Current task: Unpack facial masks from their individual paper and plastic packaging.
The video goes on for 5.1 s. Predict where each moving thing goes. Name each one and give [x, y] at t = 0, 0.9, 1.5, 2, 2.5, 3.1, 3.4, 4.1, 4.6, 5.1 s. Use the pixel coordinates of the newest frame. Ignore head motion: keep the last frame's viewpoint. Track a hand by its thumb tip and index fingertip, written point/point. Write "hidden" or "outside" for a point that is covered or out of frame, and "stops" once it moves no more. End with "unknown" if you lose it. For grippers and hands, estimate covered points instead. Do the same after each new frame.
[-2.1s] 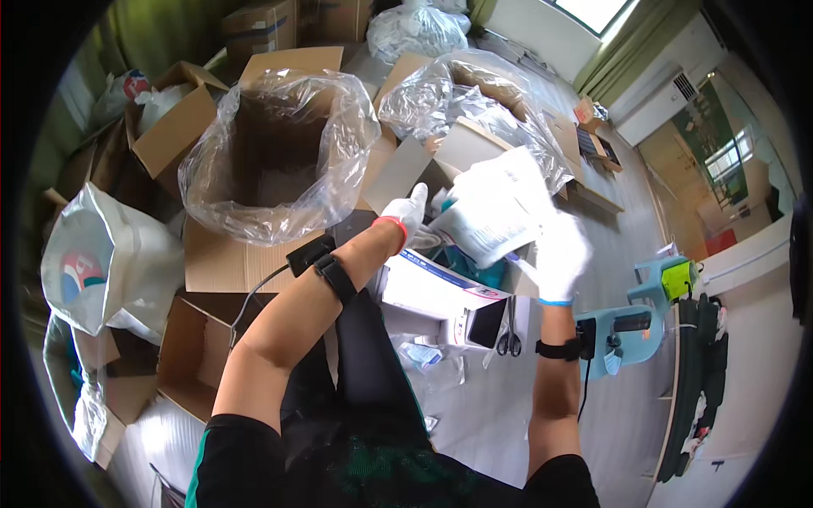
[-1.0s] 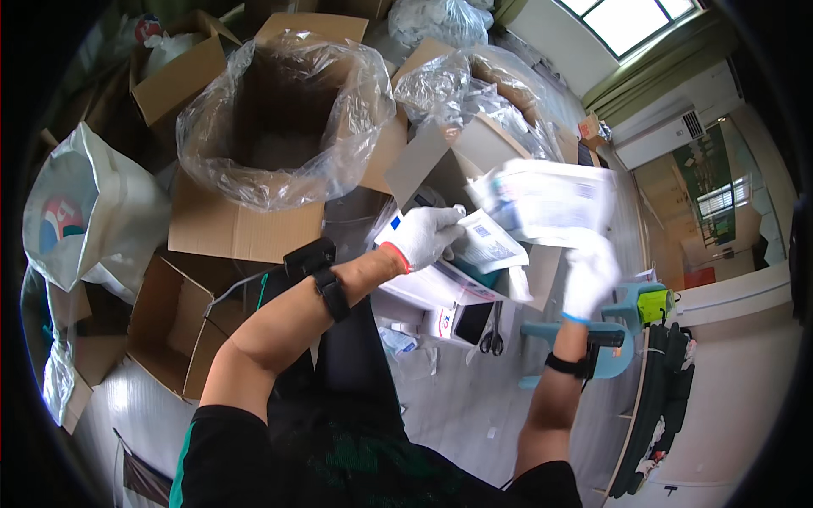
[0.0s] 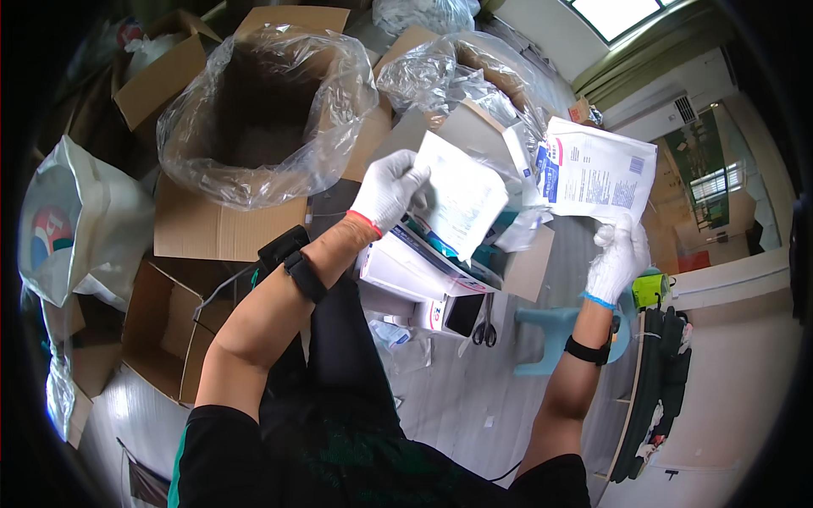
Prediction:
bunch of white mask wrappers: [592, 171] [524, 184] [546, 186] [580, 215] [610, 244] [594, 260] [589, 253] [516, 227] [555, 216] [556, 207]
single white mask pouch: [460, 194] [498, 188] [502, 190] [504, 192] [504, 192] [504, 192] [504, 192] [518, 185] [529, 180] hidden
teal face mask: hidden hidden [488, 175] [466, 131] [544, 293] [502, 226] [480, 210] hidden hidden hidden
left hand: [426, 166]/[428, 177] [499, 146]/[494, 151] [487, 180]/[477, 166] [447, 130]/[445, 124] [546, 265]/[541, 217] [469, 233]/[491, 209] [448, 212]/[464, 193] [498, 178]/[492, 162] [508, 177]/[505, 155] [465, 256]/[454, 232]
right hand: [625, 218]/[619, 215] [554, 208]/[547, 204] [581, 206]/[573, 205] [599, 250]/[592, 241] [592, 248]/[581, 248] [603, 265]/[595, 257] [607, 275]/[601, 270] [562, 209]/[564, 192] [595, 211]/[592, 204] [592, 204]/[580, 200]

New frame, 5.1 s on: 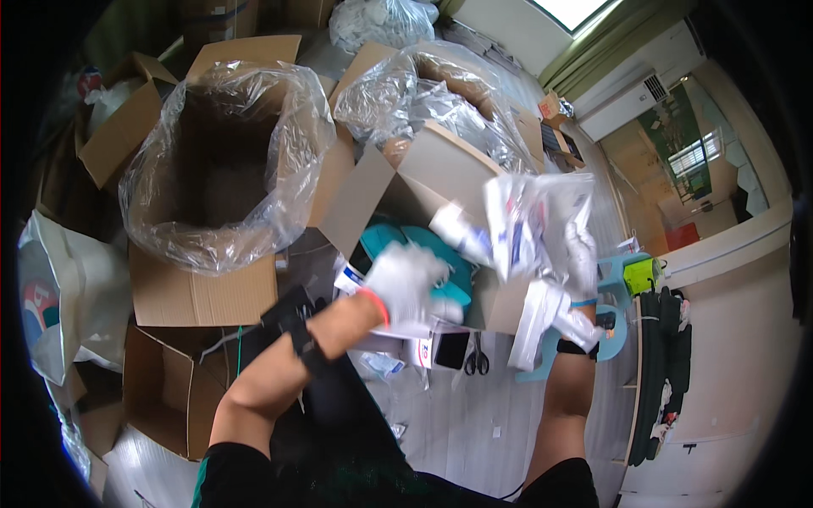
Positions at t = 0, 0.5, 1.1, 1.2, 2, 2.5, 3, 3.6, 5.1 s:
bunch of white mask wrappers: [536, 229] [503, 89] hidden hidden hidden hidden hidden hidden hidden
white and blue mask carton: [426, 248] [422, 245] [424, 256] [424, 258] [426, 268] [427, 274] [430, 272] [431, 270] [422, 279]
left hand: [444, 299]/[429, 274] [428, 315]/[425, 315] [403, 331]/[405, 330] [399, 335]/[401, 333] [398, 330]/[409, 283] [399, 345]/[424, 314] [399, 334]/[419, 306] [400, 337]/[422, 310] [392, 348]/[413, 328]
right hand: [574, 221]/[561, 217] [521, 120]/[510, 118] [473, 249]/[476, 250] [455, 252]/[458, 240] [408, 293]/[394, 285] [417, 248]/[414, 240] [424, 254]/[422, 236] [416, 255]/[423, 241] [378, 233]/[379, 226]

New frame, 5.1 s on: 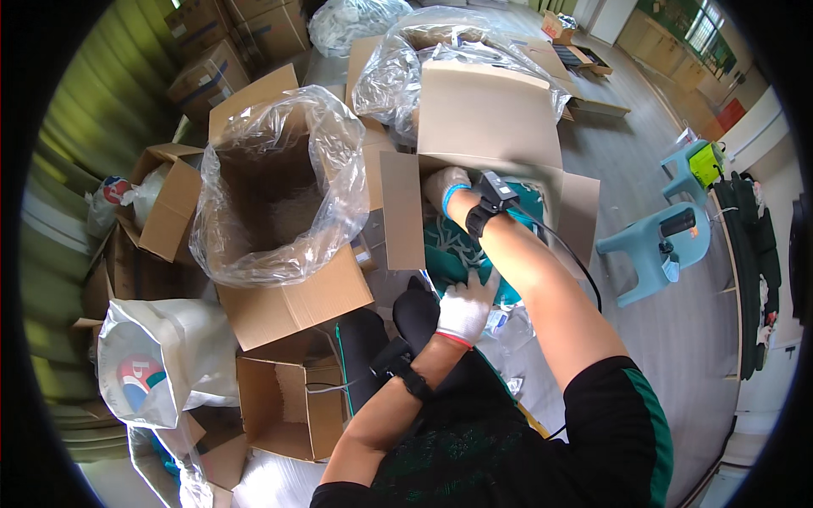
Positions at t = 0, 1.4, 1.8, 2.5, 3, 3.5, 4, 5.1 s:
stack of white mask packets: hidden [501, 185] [430, 300] [433, 392] [461, 374] [444, 357] [458, 368] [439, 341]
black-handled scissors: [564, 284] [564, 284] [564, 284] [564, 284] [564, 284] [564, 284] [566, 275] [489, 371]
left hand: [479, 293]/[492, 267] [491, 211]/[477, 150] [424, 298]/[423, 271] [435, 395]/[437, 363] [307, 326]/[310, 303] [441, 368]/[438, 350] [469, 382]/[468, 381] [454, 353]/[452, 352]
right hand: [436, 195]/[436, 189] [516, 201]/[533, 192] [476, 252]/[472, 249] [444, 344]/[440, 343] [481, 324]/[478, 319] [493, 347]/[475, 341] [566, 289]/[578, 274] [491, 379]/[484, 378]

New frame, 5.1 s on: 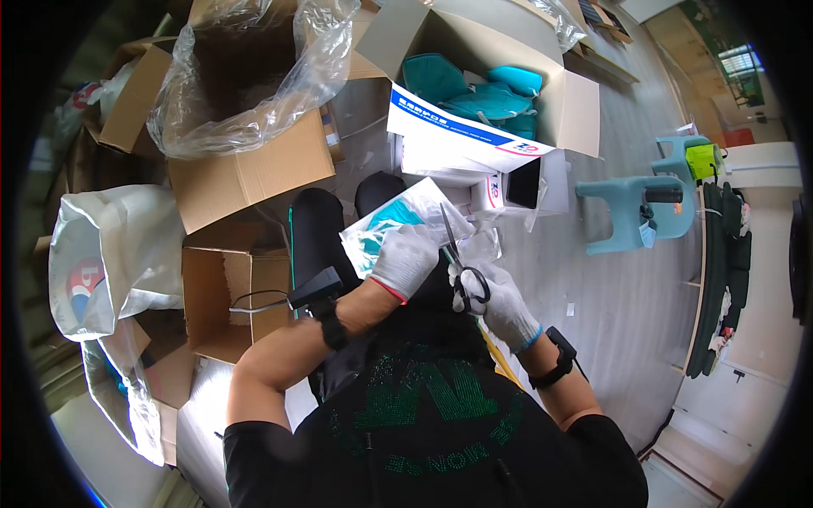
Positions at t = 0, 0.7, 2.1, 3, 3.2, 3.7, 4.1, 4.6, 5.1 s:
stack of white mask packets: [404, 226] [401, 193] [456, 260] [508, 73] [493, 73] [508, 62] [540, 36] [636, 17] [482, 81]
black-handled scissors: [460, 267] [512, 290] [549, 199] stops
left hand: [419, 246]/[416, 244] [401, 215]/[403, 206] [468, 285]/[450, 292] [449, 46]/[475, 54] [444, 52]/[463, 58] [383, 42]/[406, 60] [379, 75]/[396, 90] [516, 143]/[471, 73] [457, 71]/[449, 64]
right hand: [461, 277]/[450, 278] [506, 291]/[511, 271] [453, 190]/[447, 191] [556, 99]/[582, 57] [553, 92]/[556, 68] [579, 63]/[579, 57] [626, 57]/[622, 50] [661, 67]/[654, 60] [540, 112]/[529, 104]

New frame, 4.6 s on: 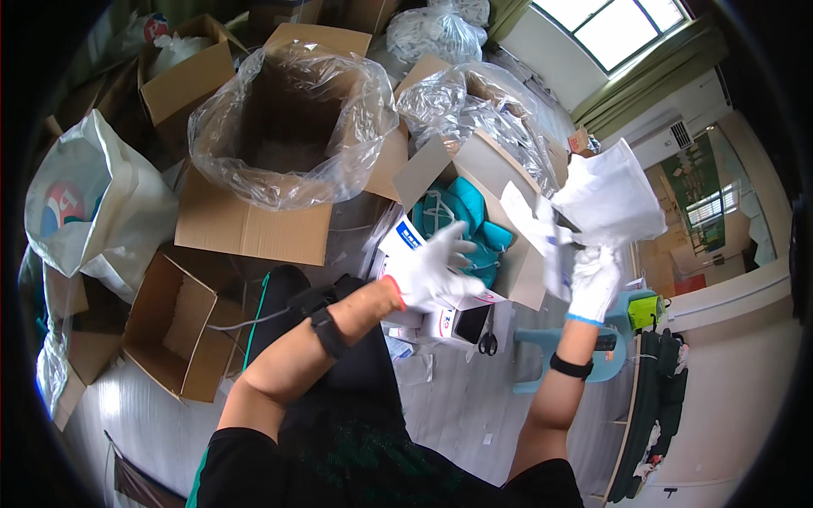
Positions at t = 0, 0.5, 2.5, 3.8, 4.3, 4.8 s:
white and blue mask carton: [467, 226] [467, 226] [454, 232] stops
stack of white mask packets: [603, 201] [469, 236] hidden hidden hidden hidden
white mask packet with blue label: hidden hidden hidden [466, 264] [486, 250] [494, 220]
left hand: [481, 291]/[463, 227] [456, 225]/[451, 215] [436, 295]/[433, 296] [441, 290]/[438, 261] [446, 289]/[434, 268] [443, 288]/[435, 272]
right hand: [610, 243]/[606, 236] [504, 270]/[497, 262] [480, 229]/[484, 240] [468, 237]/[459, 240] [492, 221]/[496, 230] [494, 224]/[504, 230]

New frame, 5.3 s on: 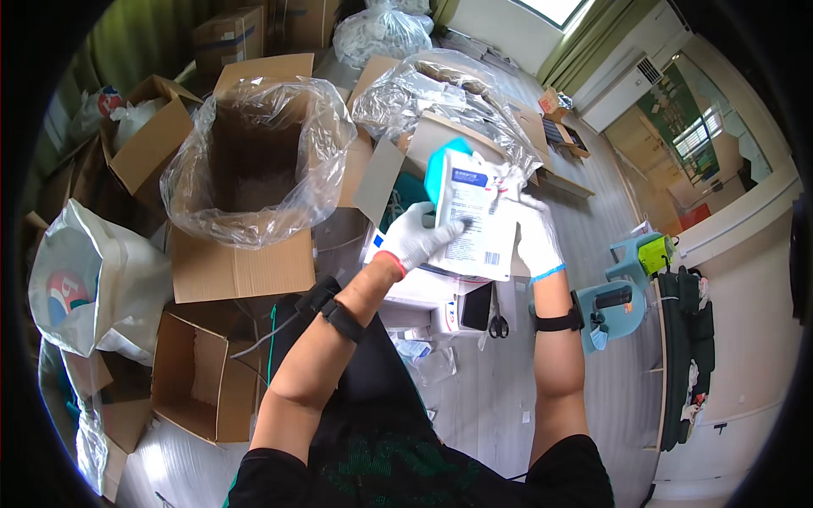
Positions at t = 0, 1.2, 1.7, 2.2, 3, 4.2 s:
black-handled scissors: [498, 319] [498, 319] [497, 315] [502, 325] [445, 408] [419, 395]
white mask packet with blue label: [479, 216] [406, 358] [390, 372] [400, 381] [390, 372] [388, 373]
left hand: [458, 228]/[434, 208] [406, 363]/[388, 360] [387, 379]/[382, 372] [387, 398]/[384, 387] [377, 386]/[378, 380] [390, 398]/[382, 371]
right hand: [504, 204]/[494, 201] [443, 340]/[439, 334] [495, 328]/[508, 316] [501, 329]/[507, 318] [446, 421]/[439, 412] [408, 412]/[414, 386]

